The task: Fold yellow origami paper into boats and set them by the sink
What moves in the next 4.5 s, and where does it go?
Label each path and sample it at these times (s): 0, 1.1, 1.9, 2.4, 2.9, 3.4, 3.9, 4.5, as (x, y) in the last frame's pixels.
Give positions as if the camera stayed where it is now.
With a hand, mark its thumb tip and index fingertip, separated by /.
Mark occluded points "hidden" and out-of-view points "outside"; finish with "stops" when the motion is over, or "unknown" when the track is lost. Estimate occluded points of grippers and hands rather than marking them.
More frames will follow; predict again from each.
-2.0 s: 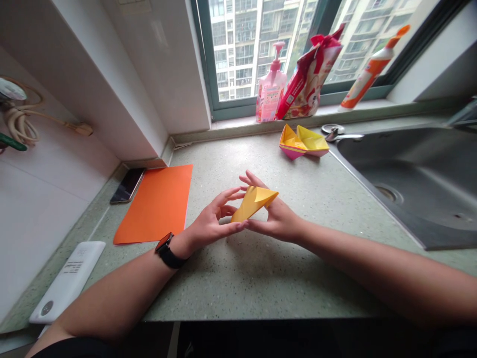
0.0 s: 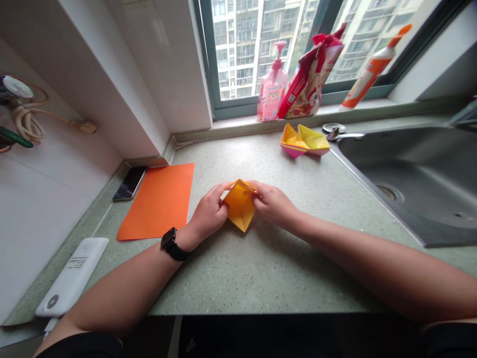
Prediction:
folded yellow origami paper: (241, 205) (254, 201) (258, 226) (255, 223) (236, 199) (238, 203) (236, 205) (239, 219)
left hand: (223, 203)/(236, 187) (228, 192)/(235, 180) (238, 197)/(249, 194) (239, 196)/(248, 200) (221, 185)/(225, 189) (223, 185)/(237, 194) (231, 191)/(237, 193) (228, 188)/(232, 207)
right hand: (254, 198)/(238, 189) (258, 195)/(245, 187) (253, 209)/(240, 197) (252, 205)/(242, 192) (243, 205)/(239, 197) (243, 210)/(239, 199) (252, 186)/(244, 196) (243, 202)/(245, 209)

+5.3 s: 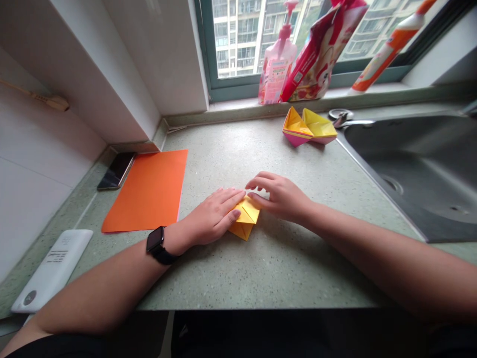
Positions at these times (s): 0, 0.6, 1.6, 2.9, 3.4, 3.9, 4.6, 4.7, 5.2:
folded yellow origami paper: (244, 216) (235, 218) (231, 220) (244, 190) (237, 206) (232, 225) (236, 222) (234, 220) (232, 218)
left hand: (244, 215)/(251, 198) (232, 211)/(240, 195) (223, 207)/(205, 219) (224, 199)/(224, 180) (219, 194)/(228, 192) (225, 198)/(228, 208) (223, 197)/(225, 207) (220, 190)/(227, 205) (228, 198)/(230, 208)
right hand: (249, 195)/(247, 195) (250, 242)/(241, 224) (248, 223)/(231, 218) (249, 181)/(247, 190) (245, 188)/(238, 199) (241, 203)/(243, 204) (245, 199)/(243, 197) (246, 199)/(243, 196) (251, 198)/(245, 196)

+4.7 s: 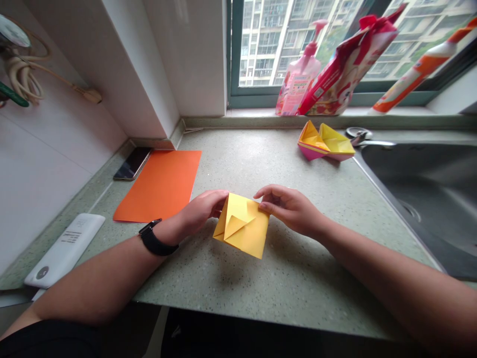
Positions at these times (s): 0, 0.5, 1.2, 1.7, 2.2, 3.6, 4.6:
folded yellow origami paper: (243, 225) (241, 223) (240, 231) (250, 244) (244, 242) (252, 224) (250, 230)
left hand: (232, 193)/(237, 209) (240, 202)/(240, 213) (239, 201)/(228, 223) (250, 218)/(249, 220) (245, 211)/(232, 228) (242, 210)/(241, 205) (241, 219)/(252, 212)
right hand: (257, 206)/(254, 203) (263, 205)/(257, 202) (258, 213)/(255, 210) (254, 218)/(257, 227) (248, 220)/(252, 228) (254, 202)/(265, 215) (250, 216)/(246, 211)

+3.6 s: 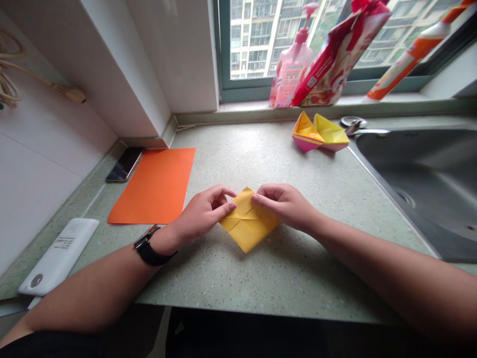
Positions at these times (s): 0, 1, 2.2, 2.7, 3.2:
left hand: (237, 206)/(236, 201) (238, 215)/(249, 207) (239, 231)/(251, 210) (249, 238)/(253, 211) (251, 241)/(253, 213)
right hand: (248, 197)/(261, 210) (247, 211)/(242, 206) (258, 260)/(241, 245) (261, 261)/(243, 242) (275, 234)/(262, 221)

